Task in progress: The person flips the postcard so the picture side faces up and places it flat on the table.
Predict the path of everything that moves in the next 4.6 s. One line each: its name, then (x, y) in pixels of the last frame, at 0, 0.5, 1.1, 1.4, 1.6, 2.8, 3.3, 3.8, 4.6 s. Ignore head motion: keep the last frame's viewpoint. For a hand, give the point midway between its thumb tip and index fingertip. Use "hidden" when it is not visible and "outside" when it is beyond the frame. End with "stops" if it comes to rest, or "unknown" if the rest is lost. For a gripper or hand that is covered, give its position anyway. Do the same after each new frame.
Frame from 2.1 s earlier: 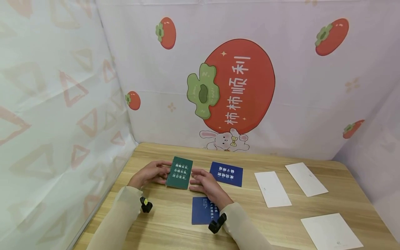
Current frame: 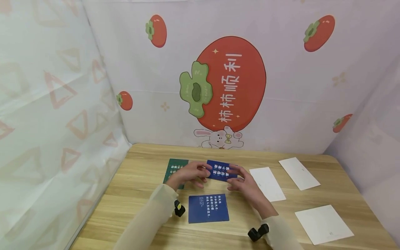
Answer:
left hand: (211, 173) (222, 172) (234, 173) (238, 173) (241, 174) (252, 172) stops
right hand: (230, 173) (243, 175) (257, 178) (262, 179) (267, 181) (279, 190) stops

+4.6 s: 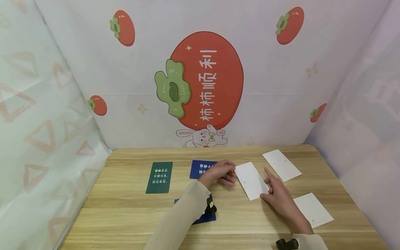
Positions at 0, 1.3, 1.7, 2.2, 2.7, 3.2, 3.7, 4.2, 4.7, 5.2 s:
red postcard with white back: (252, 181) (251, 182) (252, 181) (252, 179) (253, 181) (255, 180) (256, 177) (256, 173) stops
right hand: (265, 183) (264, 186) (267, 186) (268, 182) (272, 181) stops

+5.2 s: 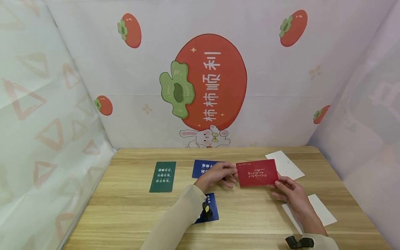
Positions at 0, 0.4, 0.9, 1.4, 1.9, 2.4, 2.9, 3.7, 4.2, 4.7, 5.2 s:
left hand: (239, 172) (238, 173) (238, 174) (238, 175) (237, 177) (237, 178) (236, 178) (252, 188) (264, 197) (276, 206) (284, 211)
right hand: (276, 180) (276, 180) (277, 178) (276, 179) (275, 184) (278, 184) (280, 184) (294, 189) (306, 192) (318, 196) (328, 196)

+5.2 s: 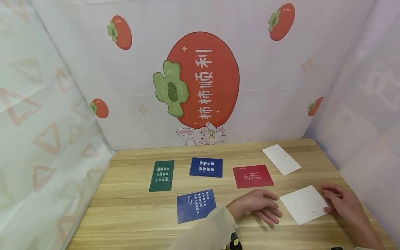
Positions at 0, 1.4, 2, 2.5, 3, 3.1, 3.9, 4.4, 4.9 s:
green postcard with white back and two lines of text: (306, 205) (306, 205) (309, 209) (309, 206) (304, 201) (304, 202) (307, 203) (307, 196) (303, 194)

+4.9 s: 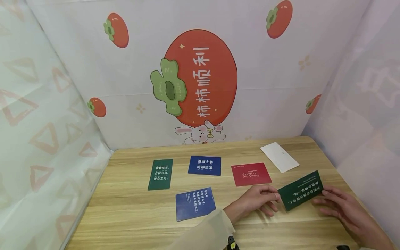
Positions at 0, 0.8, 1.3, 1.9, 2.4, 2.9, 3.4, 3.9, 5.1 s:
green postcard with white back and two lines of text: (301, 191) (298, 193) (296, 196) (296, 200) (295, 203) stops
left hand: (282, 197) (278, 196) (277, 197) (277, 199) (275, 199) (275, 201) (273, 194) (265, 173) (255, 152)
right hand: (325, 193) (323, 196) (321, 197) (319, 200) (317, 197) (317, 197) (319, 189) (311, 179) (297, 162)

